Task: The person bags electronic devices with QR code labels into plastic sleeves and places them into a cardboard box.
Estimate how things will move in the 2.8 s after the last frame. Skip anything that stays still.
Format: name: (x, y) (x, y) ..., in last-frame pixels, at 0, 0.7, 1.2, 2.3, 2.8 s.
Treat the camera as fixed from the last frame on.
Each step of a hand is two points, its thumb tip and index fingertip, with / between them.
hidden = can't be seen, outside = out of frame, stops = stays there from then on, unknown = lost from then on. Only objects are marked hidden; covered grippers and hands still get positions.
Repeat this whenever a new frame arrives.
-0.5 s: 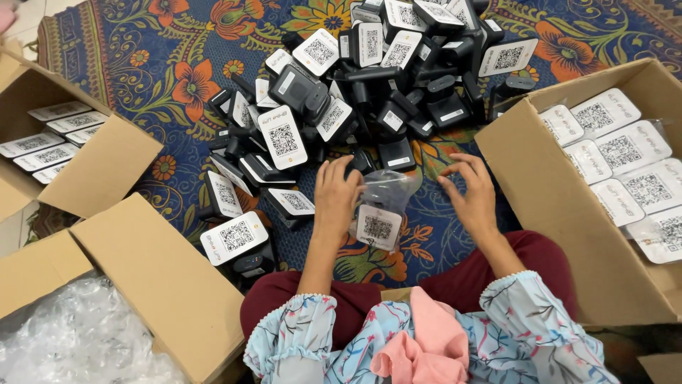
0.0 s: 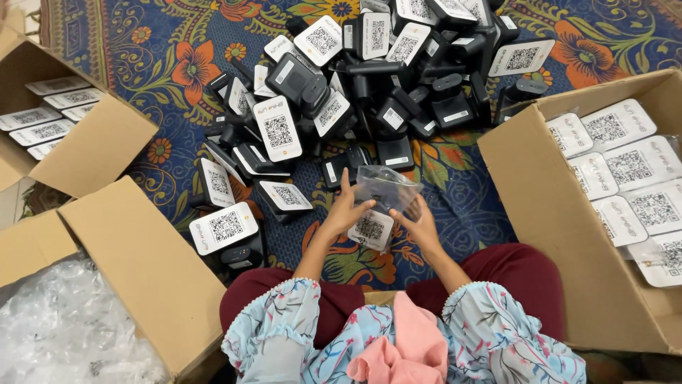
QR code device in a clear plastic sleeve: (373, 225) (376, 237) (382, 237) (643, 244) (578, 252)
left hand: (374, 205)/(341, 168) (375, 219)/(376, 216) (395, 238)/(399, 215) (614, 235)/(623, 205) (581, 232)/(583, 222)
right hand: (390, 211)/(404, 189) (385, 218)/(383, 201) (400, 210)/(393, 210) (651, 248)/outside (595, 257)/(623, 254)

